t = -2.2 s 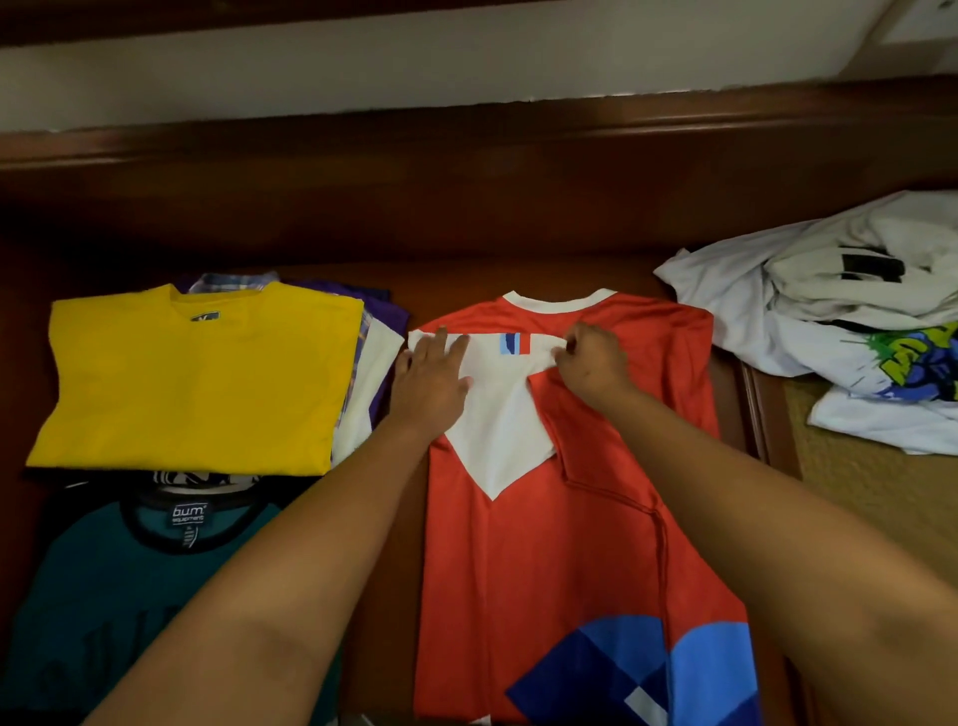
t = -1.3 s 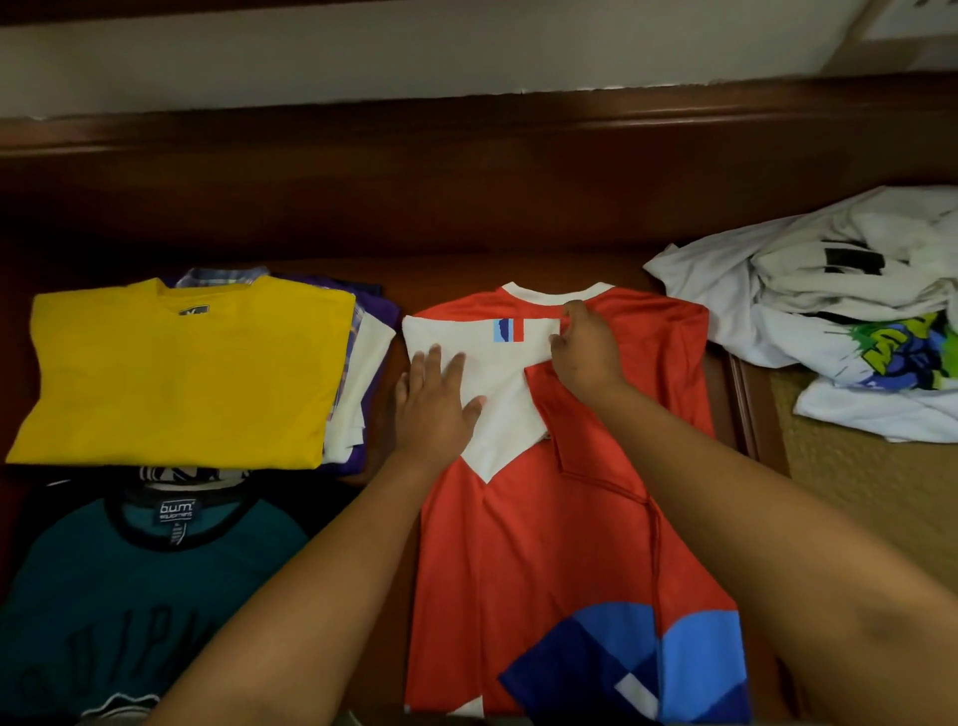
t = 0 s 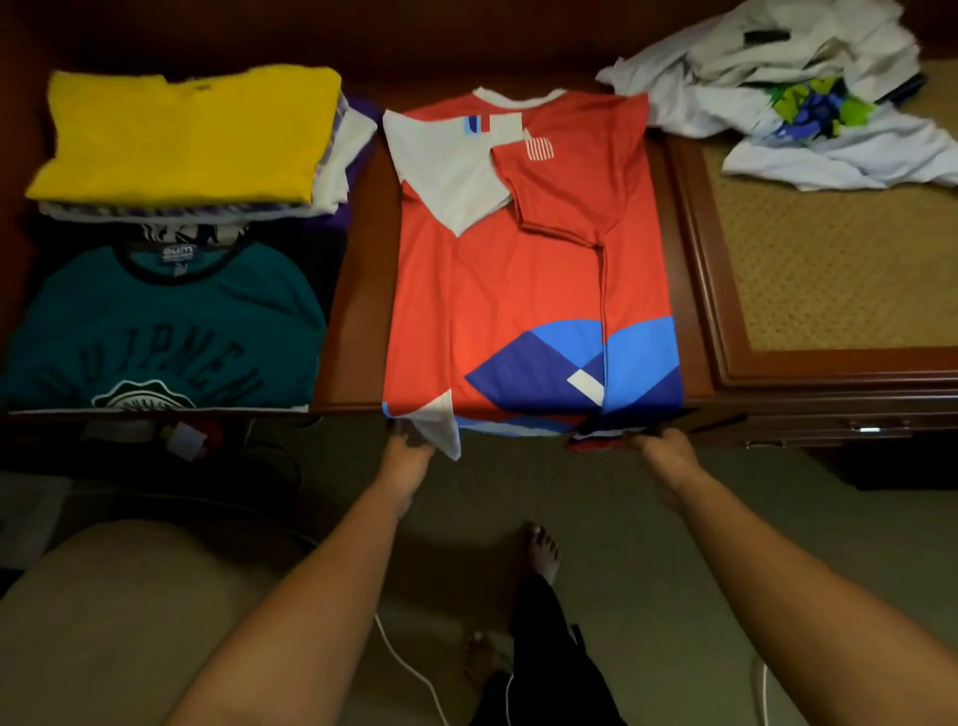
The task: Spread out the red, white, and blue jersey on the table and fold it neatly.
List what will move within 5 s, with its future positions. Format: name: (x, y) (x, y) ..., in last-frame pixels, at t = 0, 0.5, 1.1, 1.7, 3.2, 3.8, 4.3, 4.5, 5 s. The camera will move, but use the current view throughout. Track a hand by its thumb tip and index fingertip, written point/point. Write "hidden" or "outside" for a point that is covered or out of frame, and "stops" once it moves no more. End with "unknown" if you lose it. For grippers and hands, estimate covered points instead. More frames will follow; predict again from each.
red, white and blue jersey: (530, 277) (527, 300) (535, 357) (548, 402) (526, 268) (527, 265) (527, 261) (526, 265) (527, 254)
left hand: (432, 445)/(417, 419) (426, 460)/(420, 459) (424, 558)/(420, 543) (404, 543)/(365, 499) (415, 259)/(408, 251) (399, 222)/(395, 218) (413, 241)/(399, 241) (404, 233)/(404, 237) (403, 243)/(396, 235)
right hand: (621, 441)/(632, 424) (615, 497)/(615, 472) (640, 567)/(635, 554) (713, 537)/(725, 517) (625, 237)/(629, 204) (632, 217)/(640, 202) (630, 251)/(650, 225) (630, 228)/(644, 215) (652, 242)/(658, 234)

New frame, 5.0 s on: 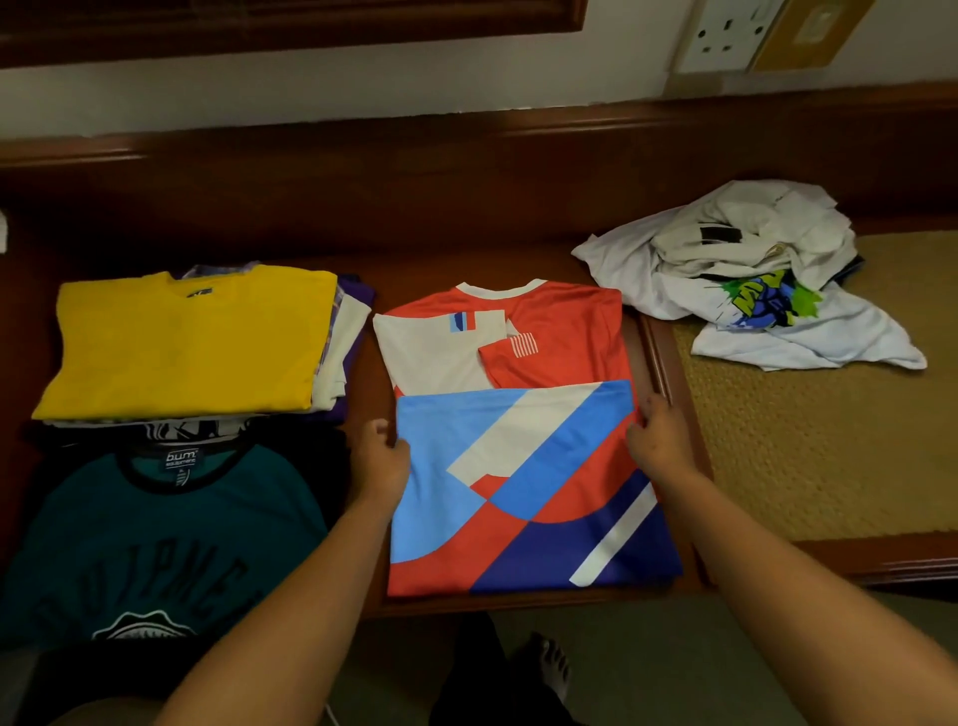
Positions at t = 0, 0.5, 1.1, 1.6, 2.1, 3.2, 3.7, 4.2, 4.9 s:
red, white and blue jersey: (518, 445) (521, 453) (532, 478) (522, 409) (515, 380) (506, 338) (504, 329) (506, 340) (513, 365)
left hand: (399, 440)/(392, 428) (397, 574)/(396, 572) (390, 573)/(386, 559) (359, 396)/(370, 390) (380, 349)/(390, 342) (388, 293)/(391, 290) (385, 282)/(388, 284) (452, 372)/(439, 361) (431, 321)/(427, 300)
right hand: (634, 431)/(639, 415) (651, 543)/(661, 557) (687, 533)/(695, 517) (666, 380)/(654, 379) (624, 332)/(614, 328) (609, 279)/(610, 287) (601, 269)/(603, 280) (547, 358)/(569, 331) (561, 323)/(553, 298)

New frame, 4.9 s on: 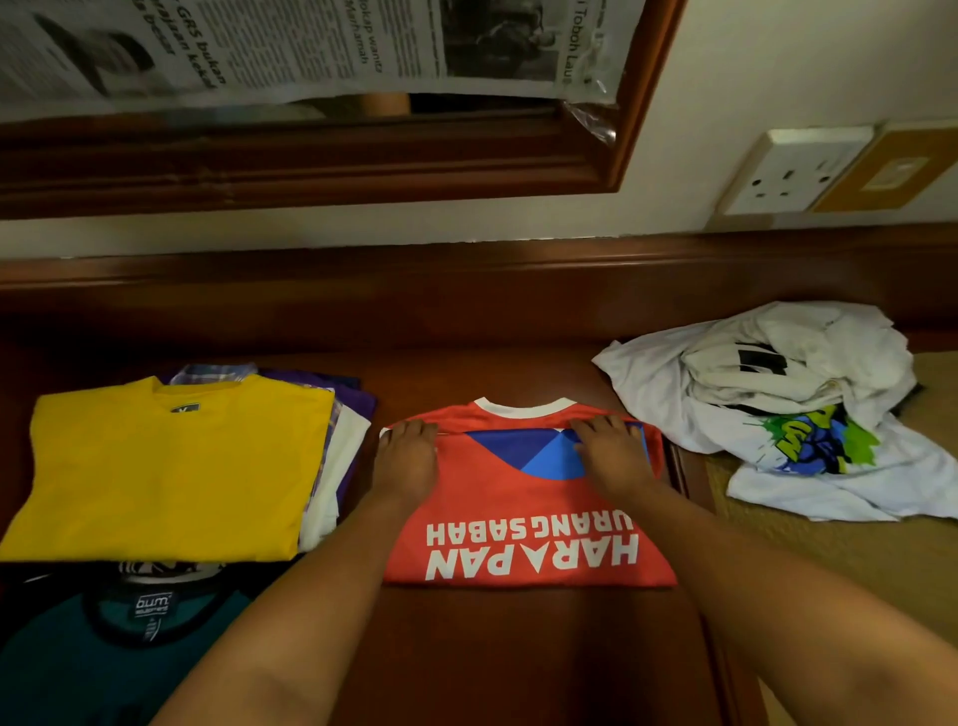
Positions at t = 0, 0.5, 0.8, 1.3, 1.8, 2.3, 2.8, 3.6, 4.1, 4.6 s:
red, white and blue jersey: (524, 497) (531, 506) (524, 493) (511, 468) (462, 450) (526, 423) (531, 472) (550, 499) (549, 495) (547, 520)
left hand: (435, 443)/(432, 414) (444, 443)/(435, 417) (481, 505)/(471, 469) (541, 495)/(550, 478) (560, 490)/(566, 497) (516, 510)/(565, 503) (406, 589)/(393, 586) (426, 565)/(408, 572) (416, 555)/(403, 522) (428, 661)/(441, 623)
right hand: (579, 450)/(570, 417) (620, 450)/(630, 428) (625, 486)/(660, 480) (631, 503)/(647, 446) (632, 545)/(633, 502) (671, 510)/(638, 540) (664, 542)/(671, 527) (670, 548)/(687, 543) (656, 556)/(681, 523) (706, 665)/(684, 605)

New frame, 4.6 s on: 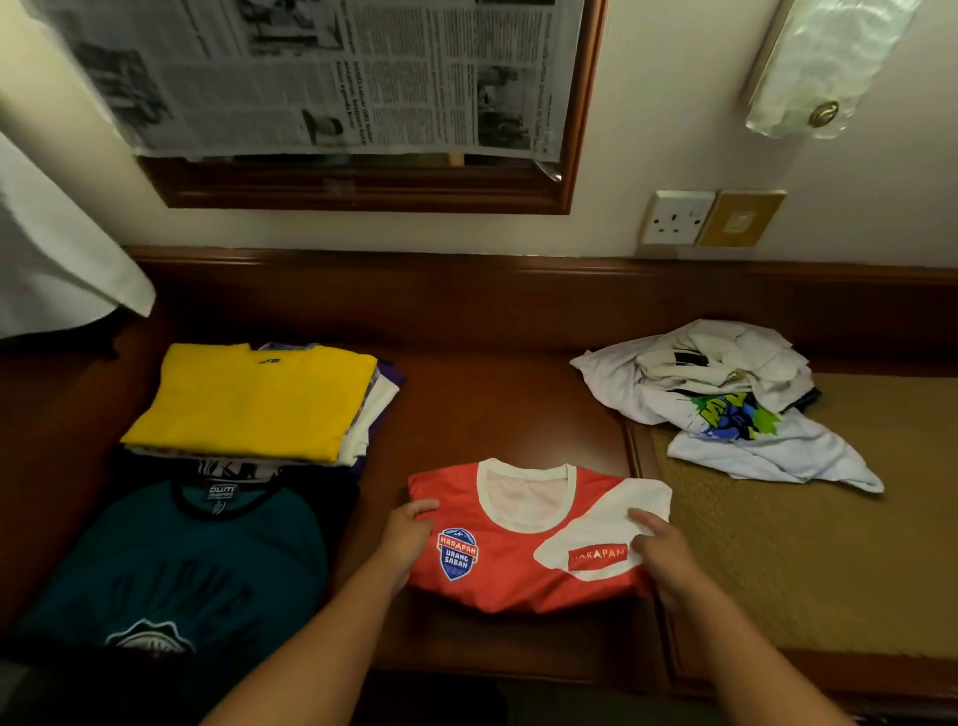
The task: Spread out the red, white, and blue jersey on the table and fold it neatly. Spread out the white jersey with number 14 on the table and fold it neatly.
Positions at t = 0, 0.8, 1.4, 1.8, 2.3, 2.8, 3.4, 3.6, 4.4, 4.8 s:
red, white and blue jersey: (536, 537) (388, 520) (309, 543) (313, 548) (283, 544) (237, 520) stops
white jersey with number 14: (720, 361) (720, 361) (720, 361) (720, 361) (720, 361) (720, 361) (720, 361) (720, 361) (728, 360) (792, 326)
left hand: (427, 528)/(439, 506) (166, 576)/(193, 534) (43, 594)/(73, 547) (39, 597)/(70, 553) (134, 563)/(156, 519) (398, 562)/(412, 528) (645, 450)/(646, 436) (668, 399)/(659, 378) (704, 316)/(704, 302) (726, 234)/(737, 226)
right hand: (637, 548)/(624, 512) (449, 546)/(436, 507) (278, 599)/(292, 561) (285, 604)/(297, 573) (322, 591)/(344, 562) (589, 630)/(593, 598) (775, 505)/(771, 493) (772, 427)/(773, 417) (776, 349)/(778, 342) (956, 202)/(948, 215)

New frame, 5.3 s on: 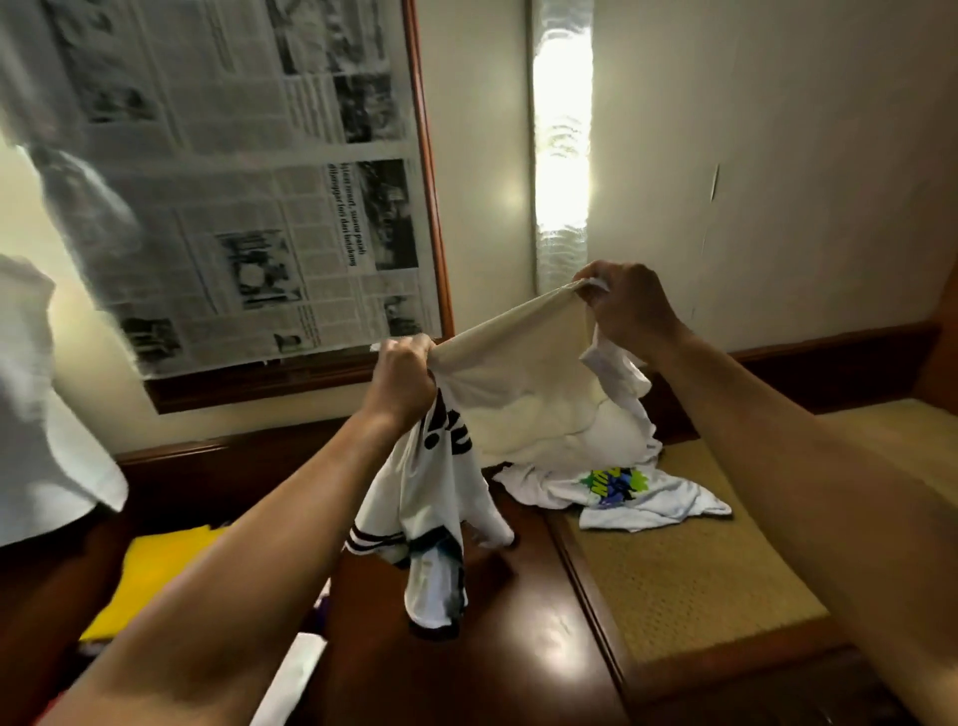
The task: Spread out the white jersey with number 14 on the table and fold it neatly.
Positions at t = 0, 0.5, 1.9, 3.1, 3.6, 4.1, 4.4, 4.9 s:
white jersey with number 14: (486, 434) (529, 576) (496, 678) outside outside outside outside outside
left hand: (421, 361)/(432, 356) (459, 519)/(440, 492) (525, 616)/(487, 591) (508, 635)/(471, 551) (408, 493)/(461, 509) (433, 486)/(418, 517) (325, 532)/(340, 561) (328, 638)/(342, 613)
right hand: (582, 288)/(572, 285) (587, 308)/(560, 300) (525, 452)/(499, 454) (500, 549)/(486, 555) outside/(496, 695) outside (564, 678)/(587, 655) outside

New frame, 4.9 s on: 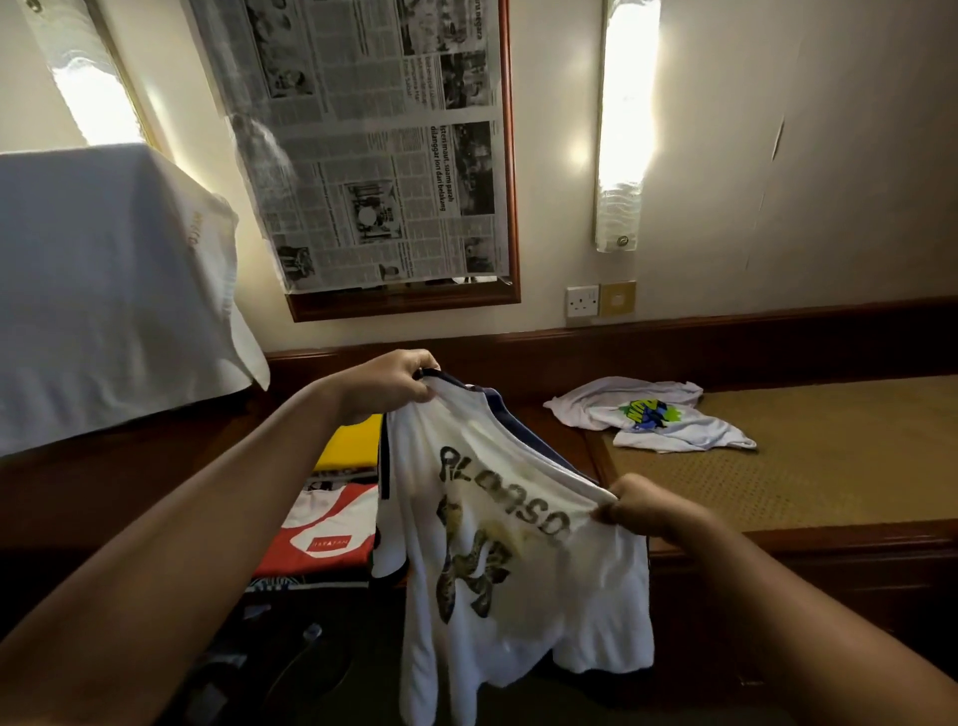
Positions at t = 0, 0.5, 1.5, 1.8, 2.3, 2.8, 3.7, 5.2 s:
white jersey with number 14: (506, 546) (511, 556) (501, 476) (507, 470) (503, 469) (502, 483) (499, 481) (490, 466)
left hand: (435, 396)/(443, 388) (412, 442)/(400, 445) (414, 404)/(413, 410) (423, 402)/(422, 405) (440, 430)/(436, 419) (446, 488)/(440, 479) (399, 532)/(393, 522) (405, 460)/(391, 453)
right hand: (596, 517)/(598, 522) (623, 434)/(621, 428) (595, 390)/(603, 404) (584, 394)/(578, 397) (549, 424)/(551, 410) (564, 489)/(568, 481) (625, 529)/(622, 518) (447, 452)/(449, 448)

